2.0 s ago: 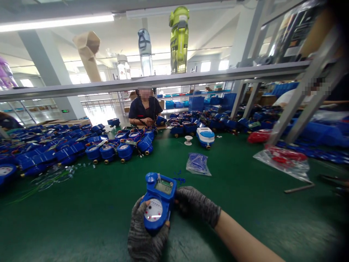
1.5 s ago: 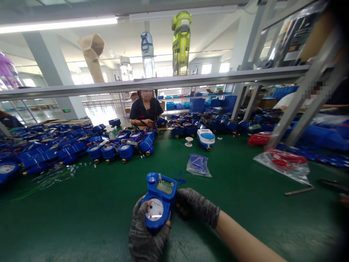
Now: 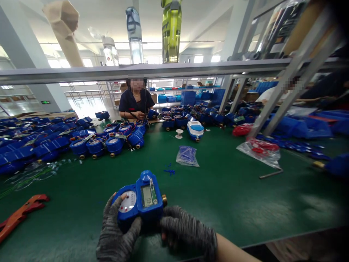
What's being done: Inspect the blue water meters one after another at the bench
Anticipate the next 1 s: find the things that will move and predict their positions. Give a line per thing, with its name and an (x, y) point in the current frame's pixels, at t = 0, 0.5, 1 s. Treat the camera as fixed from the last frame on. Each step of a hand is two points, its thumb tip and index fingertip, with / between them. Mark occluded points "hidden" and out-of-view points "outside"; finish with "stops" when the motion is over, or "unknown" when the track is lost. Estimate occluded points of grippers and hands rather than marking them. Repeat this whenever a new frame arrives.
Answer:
left hand: (137, 213)/(124, 198) (123, 198)/(124, 191) (127, 187)/(128, 182)
right hand: (161, 219)/(159, 223) (174, 163)/(171, 162) (171, 172)/(169, 171)

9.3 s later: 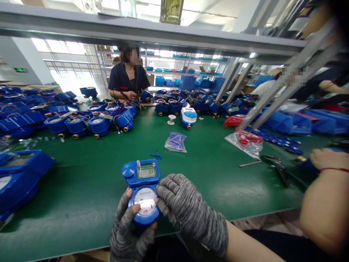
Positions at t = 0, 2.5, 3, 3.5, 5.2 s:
right hand: (158, 200)/(157, 193) (177, 167)/(176, 165) (178, 167)/(177, 165) (196, 226)/(202, 231) (159, 150)/(158, 149)

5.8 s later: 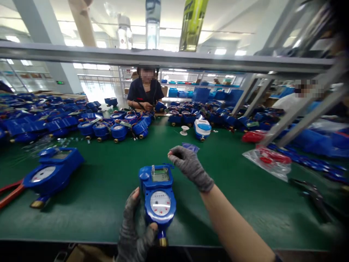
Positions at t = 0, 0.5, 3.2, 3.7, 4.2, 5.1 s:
blue water meter: (159, 194) (152, 202) hidden hidden (150, 187) (149, 187)
left hand: (151, 218)/(137, 194) (162, 223)/(140, 192) unknown
right hand: (168, 157)/(167, 156) (146, 193)/(147, 193) (180, 176)/(181, 174) (184, 177)/(183, 174) (184, 174)/(184, 174) (183, 173)/(181, 174)

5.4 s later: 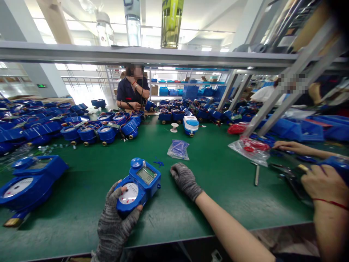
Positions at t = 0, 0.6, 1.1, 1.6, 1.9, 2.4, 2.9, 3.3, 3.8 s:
blue water meter: (137, 187) (137, 187) (137, 187) (138, 187) (139, 187) (138, 188) (140, 188) (142, 192) (147, 187)
left hand: (137, 204)/(124, 189) (136, 203)/(124, 189) (137, 203)/(124, 189) (137, 204)/(124, 189) (137, 204)/(125, 189) (136, 202)/(126, 189) (123, 190)/(124, 182) (124, 177)/(124, 171) (136, 171)/(131, 166)
right hand: (172, 171)/(171, 172) (163, 185)/(161, 185) (163, 187)/(161, 186) (159, 185)/(160, 192) (167, 167)/(165, 165) (167, 163)/(166, 164) (170, 169)/(169, 171) stops

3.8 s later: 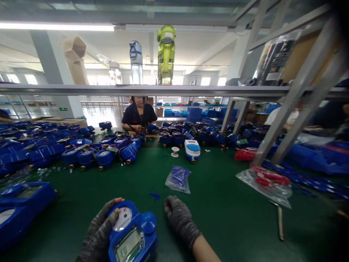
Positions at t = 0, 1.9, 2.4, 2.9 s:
blue water meter: (131, 234) (135, 221) (106, 220) (73, 219)
right hand: (168, 205)/(166, 208) (150, 247)/(156, 254) unknown

